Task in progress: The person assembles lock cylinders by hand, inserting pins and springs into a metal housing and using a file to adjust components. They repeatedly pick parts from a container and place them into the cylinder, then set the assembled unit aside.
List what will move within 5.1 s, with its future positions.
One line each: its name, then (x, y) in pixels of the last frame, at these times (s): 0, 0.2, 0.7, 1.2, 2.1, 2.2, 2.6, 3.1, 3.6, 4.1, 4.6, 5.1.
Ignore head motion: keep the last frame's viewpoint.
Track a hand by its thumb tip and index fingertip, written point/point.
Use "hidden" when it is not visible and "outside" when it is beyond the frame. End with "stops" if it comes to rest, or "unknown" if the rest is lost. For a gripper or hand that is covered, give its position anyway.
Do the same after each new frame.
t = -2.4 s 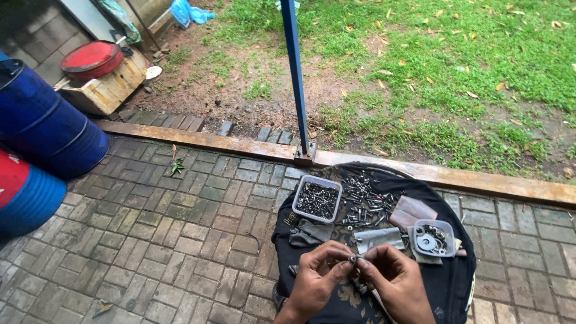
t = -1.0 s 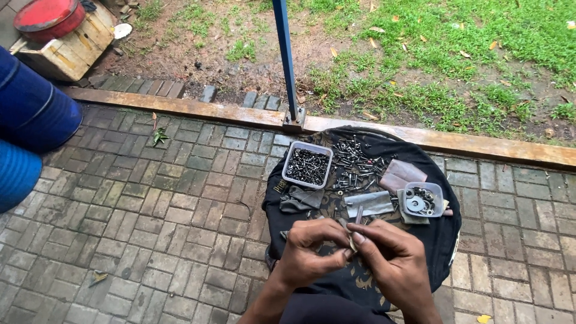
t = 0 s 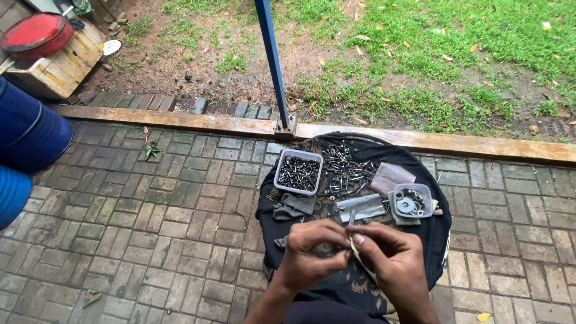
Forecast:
small metal bolt: (348, 254) (352, 253) (352, 247) (350, 254) (356, 254) (358, 256) (360, 261) (363, 259) (366, 255) (362, 248) (360, 243) (364, 245)
small folded sandpaper piece: (355, 247) (357, 243) (365, 244) (356, 252) (363, 267) (364, 268) (366, 270) (368, 267) (371, 264) (367, 259) (373, 256) (364, 258)
left hand: (350, 251)/(351, 247) (356, 251)/(354, 246) (353, 252)/(347, 247) (356, 257)/(347, 252) (352, 259)/(349, 254) (352, 259)/(351, 255) (360, 267)/(356, 260) (361, 262)/(357, 255) (363, 258)/(359, 251) (359, 254)/(357, 248) (356, 245)/(354, 243) (365, 251)/(363, 248)
right hand: (355, 239)/(348, 233) (358, 236)/(350, 230) (368, 233)/(364, 235) (355, 241)/(365, 258) (367, 260)/(363, 257) (366, 264)/(360, 250) (368, 255)/(362, 256) (372, 253)/(368, 249) (373, 249)/(373, 251) (372, 244)/(370, 249) (377, 247)/(373, 246) (367, 247)/(374, 252)

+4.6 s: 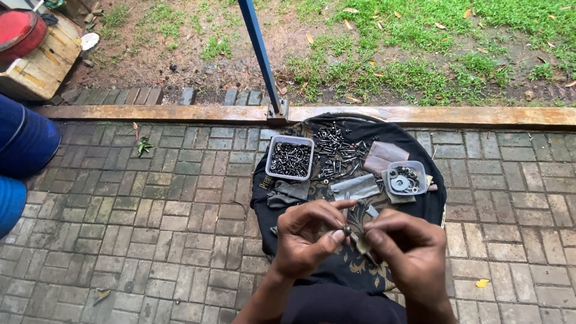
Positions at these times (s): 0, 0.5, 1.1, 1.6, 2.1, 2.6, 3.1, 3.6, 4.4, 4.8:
small folded sandpaper piece: (362, 242) (353, 244) (355, 241) (368, 233) (359, 236) (362, 240) (358, 238) (352, 248) (356, 238) (357, 237)
left hand: (343, 233)/(341, 231) (352, 239)/(350, 235) (352, 234)/(349, 232) (347, 230)/(344, 228) (346, 233)/(344, 230) (348, 233)/(346, 231) (350, 234)/(348, 230) (345, 247)/(345, 236) (347, 236)/(348, 231) (349, 234)/(350, 230)
right hand: (365, 233)/(362, 231) (356, 233)/(363, 238) (357, 229)/(365, 234) (378, 234)/(371, 237) (364, 244)/(364, 236) (366, 242)/(380, 243) (363, 239)/(355, 227) (356, 248)/(354, 246) (359, 232)/(369, 239) (359, 231)/(371, 239)

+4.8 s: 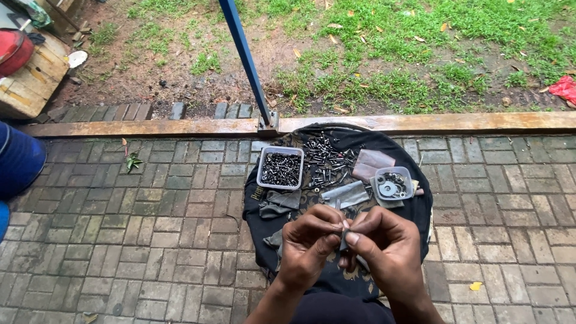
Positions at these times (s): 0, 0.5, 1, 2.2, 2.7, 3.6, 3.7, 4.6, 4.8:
left hand: (336, 237)/(337, 233) (336, 236)/(337, 232) (334, 236)/(336, 230) (329, 232)/(335, 224) (332, 229)/(336, 225) (332, 226)/(339, 225) (333, 226)/(339, 224) (333, 228)/(336, 224) (335, 233)/(336, 228)
right hand: (346, 234)/(358, 241) (345, 233)/(356, 238) (345, 231)/(357, 236) (350, 230)/(360, 236) (342, 229)/(355, 235) (346, 223)/(358, 228) (346, 224)/(357, 229) (356, 226)/(368, 229) (348, 233)/(360, 237)

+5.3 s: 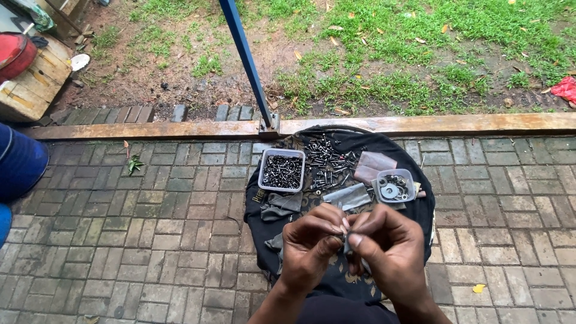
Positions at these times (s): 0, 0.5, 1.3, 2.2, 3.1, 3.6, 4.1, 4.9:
right hand: (349, 235)/(367, 243) (352, 232)/(365, 238) (354, 229)/(368, 237) (362, 244)/(365, 240) (357, 237)/(364, 240) (353, 239)/(363, 243) (354, 238)/(363, 242) (342, 247)/(346, 241)

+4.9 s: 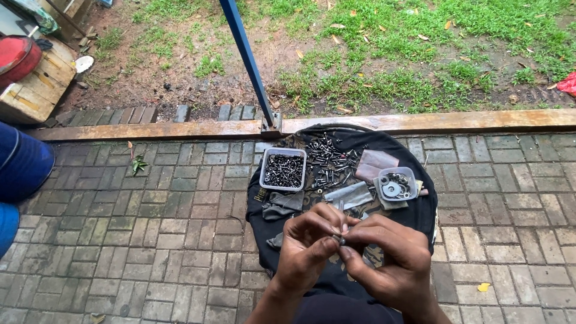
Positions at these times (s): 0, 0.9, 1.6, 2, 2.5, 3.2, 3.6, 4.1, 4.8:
right hand: (340, 246)/(344, 239) (347, 248)/(356, 244) (348, 237)/(355, 240) (347, 235)/(355, 238) (346, 236)/(338, 233) (343, 248)/(342, 246) (345, 247)/(350, 242) (348, 240)/(354, 240) (347, 248)/(353, 246)

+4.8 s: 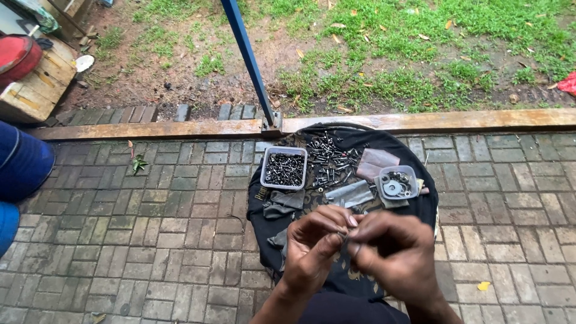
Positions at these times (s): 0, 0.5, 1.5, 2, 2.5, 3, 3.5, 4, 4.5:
small metal bolt: (345, 235) (345, 236) (339, 224) (344, 225) (340, 226) (345, 222) stops
small folded sandpaper piece: (348, 245) (363, 226) (345, 232) (350, 225) (343, 232) (350, 226) (348, 223) stops
left hand: (337, 238)/(340, 236) (337, 238)/(340, 236) (336, 226)/(337, 221) (340, 226)/(341, 224) (336, 226)/(338, 220) (339, 222)/(344, 222) (340, 220)/(345, 219) stops
right hand: (349, 245)/(355, 243) (366, 223)/(372, 223) (348, 230)/(349, 218) (351, 229)/(353, 216) (349, 229)/(352, 220) (351, 229)/(355, 221) (349, 226)/(351, 218) (350, 226)/(352, 220) (353, 223)/(354, 216)

